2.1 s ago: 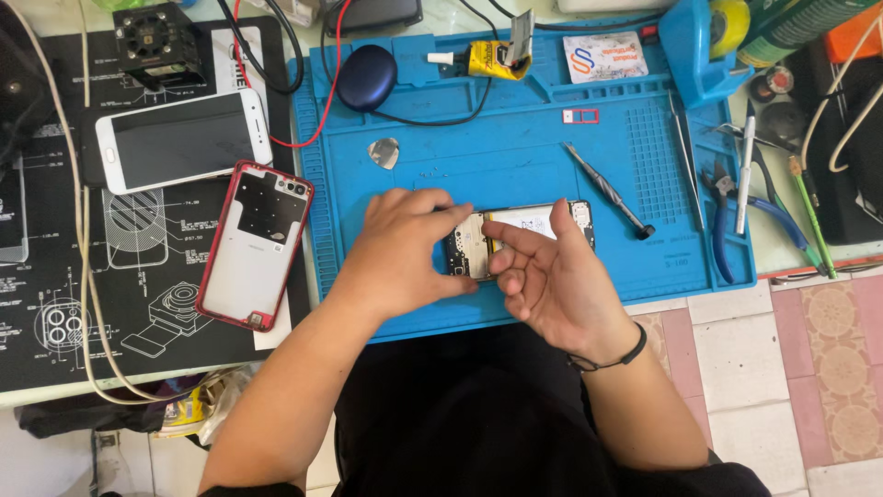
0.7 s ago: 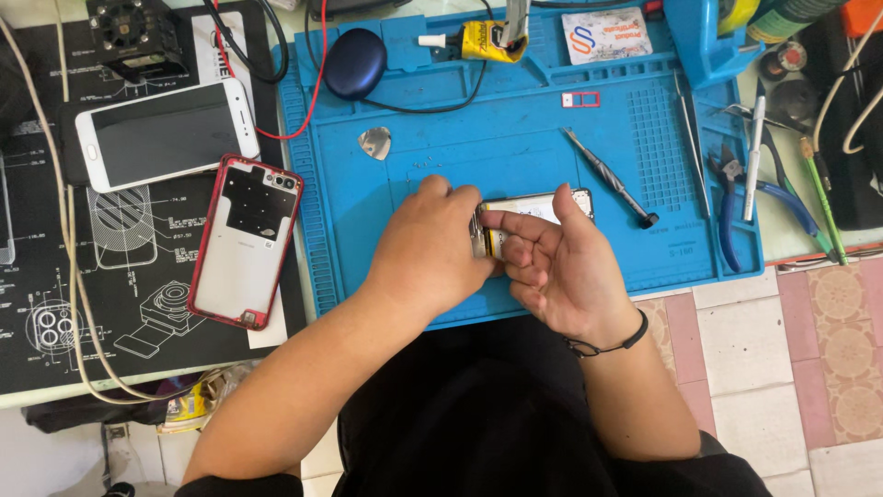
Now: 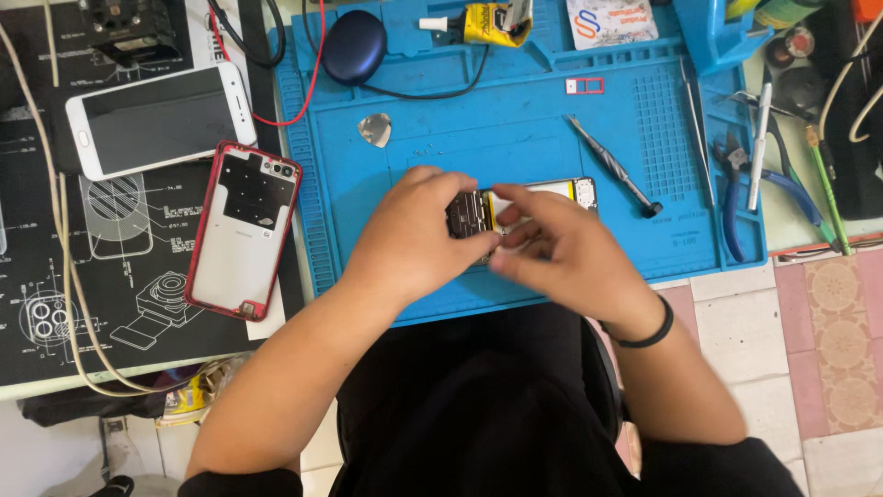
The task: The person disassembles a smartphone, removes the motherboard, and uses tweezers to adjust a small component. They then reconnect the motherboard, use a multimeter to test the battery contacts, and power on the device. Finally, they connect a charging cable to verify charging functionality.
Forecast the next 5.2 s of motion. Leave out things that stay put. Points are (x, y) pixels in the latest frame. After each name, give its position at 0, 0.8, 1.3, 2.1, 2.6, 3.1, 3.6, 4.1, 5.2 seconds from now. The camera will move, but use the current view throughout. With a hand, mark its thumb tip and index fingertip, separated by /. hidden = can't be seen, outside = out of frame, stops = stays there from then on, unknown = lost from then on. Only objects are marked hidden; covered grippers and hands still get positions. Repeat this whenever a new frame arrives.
black and silver motherboard cover plate: (469, 214) (457, 231) (453, 232) (448, 227) (435, 242) (435, 242) (435, 242) (439, 235) (444, 225)
left hand: (489, 242)/(470, 188) (465, 273)/(443, 170) (463, 273)/(447, 176) (464, 270)/(443, 196) (466, 269)/(420, 195) (466, 266)/(416, 195) (471, 268)/(432, 194) (472, 267)/(438, 196) (469, 272)/(437, 204)
right hand: (495, 267)/(493, 189) (478, 270)/(466, 192) (479, 269)/(460, 189) (473, 241)/(460, 192) (463, 230)/(435, 178) (457, 152)/(438, 109) (509, 200)/(496, 178) (570, 194)/(503, 218) (475, 243)/(480, 221)

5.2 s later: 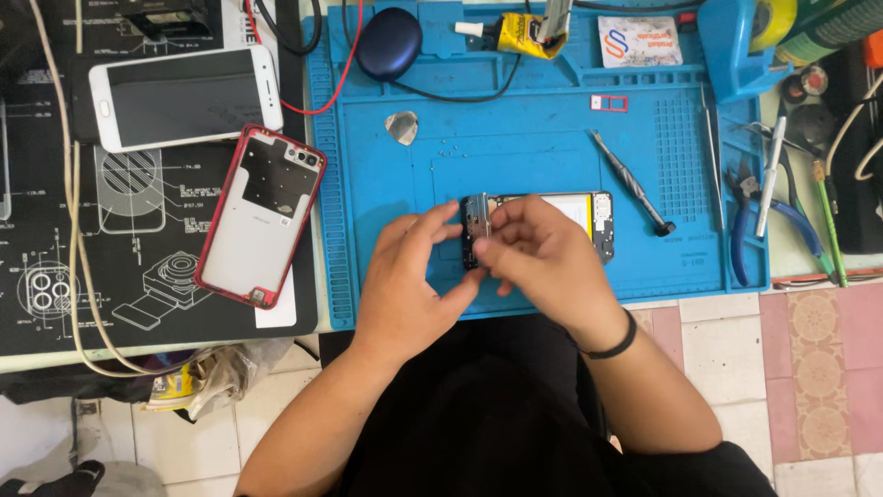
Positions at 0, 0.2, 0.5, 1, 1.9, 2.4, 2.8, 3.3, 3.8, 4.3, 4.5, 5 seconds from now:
black and silver motherboard cover plate: (477, 225) (477, 225) (476, 227) (516, 126) (491, 119) (487, 139) (500, 111) (499, 121) (500, 118) (505, 117) (506, 121) (495, 130)
left hand: (479, 276)/(455, 205) (479, 278)/(456, 205) (478, 275)/(454, 203) (479, 274)/(452, 202) (439, 193)/(433, 178) (431, 136)/(436, 148) (477, 145)/(467, 96) (476, 161)/(440, 61) (481, 165)/(465, 69) (482, 162)/(474, 78) (478, 163)/(469, 79) (473, 162)/(446, 67)
right hand: (486, 248)/(491, 226) (486, 243)/(491, 220) (496, 239)/(500, 220) (542, 132)/(538, 111) (509, 138)/(518, 122) (520, 133)/(525, 127) (509, 139)/(519, 120) (487, 151)/(484, 123) (493, 143)/(496, 133) (493, 140)/(500, 134) (491, 141)/(495, 135) (485, 147)/(490, 139)

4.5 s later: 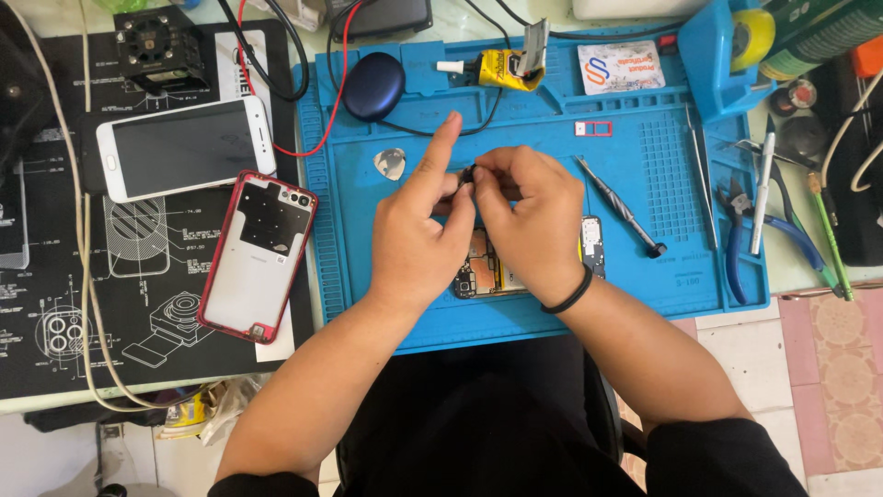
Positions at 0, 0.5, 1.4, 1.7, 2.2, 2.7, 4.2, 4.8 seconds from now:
left hand: (468, 192)/(452, 114) (463, 191)/(430, 104) (469, 191)/(444, 110) (459, 185)/(401, 105) (461, 189)/(406, 110) (463, 188)/(408, 113) (461, 180)/(408, 110) (451, 188)/(443, 151)
right hand: (479, 169)/(483, 163) (473, 176)/(478, 169) (479, 172)/(483, 165) (478, 183)/(480, 148) (475, 181)/(486, 147) (479, 186)/(487, 146) (500, 193)/(510, 163) (662, 168)/(671, 149)

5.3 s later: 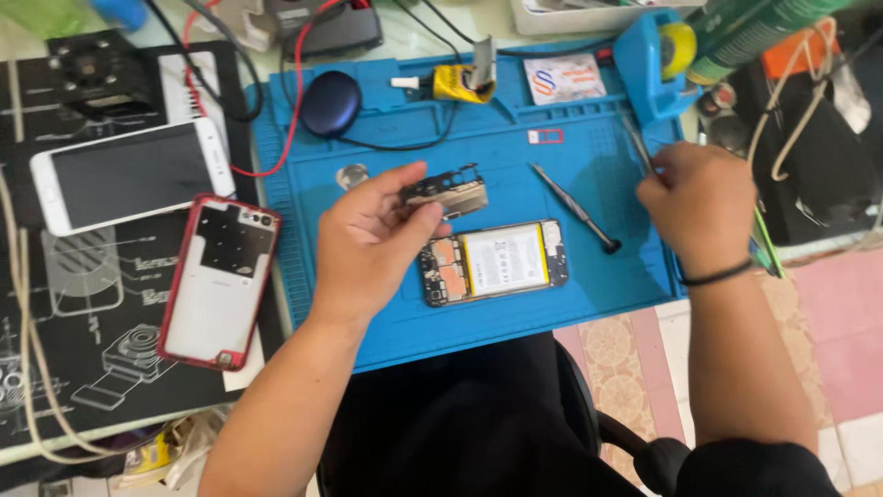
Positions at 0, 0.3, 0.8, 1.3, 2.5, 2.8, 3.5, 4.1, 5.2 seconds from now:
metal tweezers: (642, 152) (655, 191) (505, 237) (497, 239) (485, 242) (481, 240) (489, 240) (489, 240) (477, 239)
left hand: (435, 210)/(426, 166) (442, 213)/(435, 171) (447, 215)/(436, 178) (444, 217)/(433, 183) stops
right hand: (656, 177)/(662, 164) (657, 221)/(669, 200) (505, 253)/(514, 233) (497, 255)/(506, 235) (484, 255)/(494, 238) (480, 253)/(489, 238) (486, 253)/(496, 239) (487, 256)/(496, 241) (478, 250)/(486, 238)

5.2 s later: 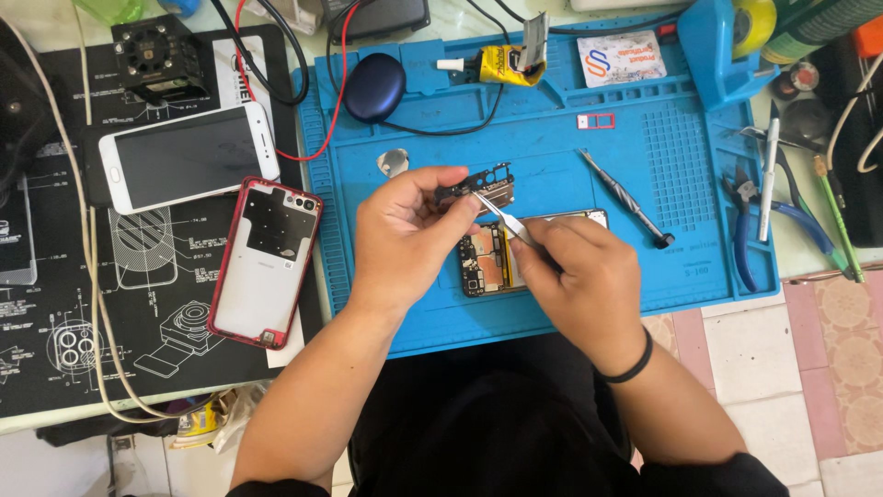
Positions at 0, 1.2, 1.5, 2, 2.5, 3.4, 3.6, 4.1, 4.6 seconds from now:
black and silver motherboard cover plate: (477, 189) (487, 208) (478, 190) (481, 208) (552, 278) (581, 329) (579, 328) (570, 332) (555, 324)
metal tweezers: (519, 229) (540, 228) (547, 230) (590, 267) (582, 311) (582, 379) (581, 378) (574, 375) (564, 362)
left hand: (475, 201)/(469, 173) (481, 221)/(476, 197) (477, 205)/(461, 180) (471, 222)/(478, 211) (561, 322)/(564, 283) (563, 377)/(564, 347) (561, 378)/(565, 342) (556, 384)/(552, 351) (548, 370)/(546, 342)
right hand: (518, 241)/(527, 229) (543, 239)/(547, 220) (545, 246)/(553, 225) (596, 279)/(605, 259) (589, 323)/(599, 301) (597, 362)/(557, 379) (596, 363)/(557, 382) (590, 374)/(552, 374) (584, 371)/(558, 358)

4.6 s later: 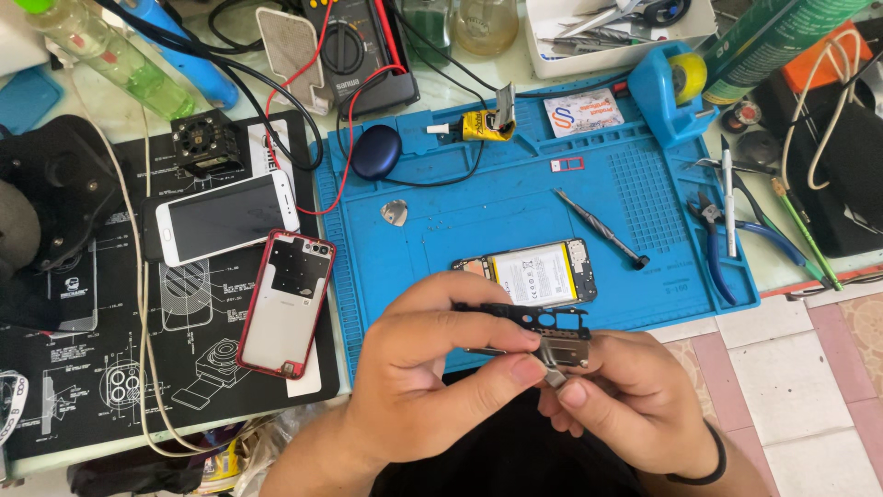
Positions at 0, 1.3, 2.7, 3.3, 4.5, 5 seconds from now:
black and silver motherboard cover plate: (530, 333) (525, 325) (450, 261) (504, 293) (504, 302) (497, 301)
metal tweezers: (556, 378) (555, 366) (650, 229) stops
silver-handled craft knife: (728, 202) (728, 202) (737, 163) (541, 305) (541, 312) (531, 309)
left hand: (528, 375)/(522, 348) (527, 363)/(523, 329) (458, 274)/(438, 225) (508, 331)/(494, 272) (510, 325)/(498, 282) (503, 318)/(492, 272)
right hand: (575, 386)/(551, 377) (564, 383)/(553, 366) (744, 180)/(754, 170) (556, 326)/(558, 295) (555, 320)/(565, 306) (541, 314)/(554, 305)

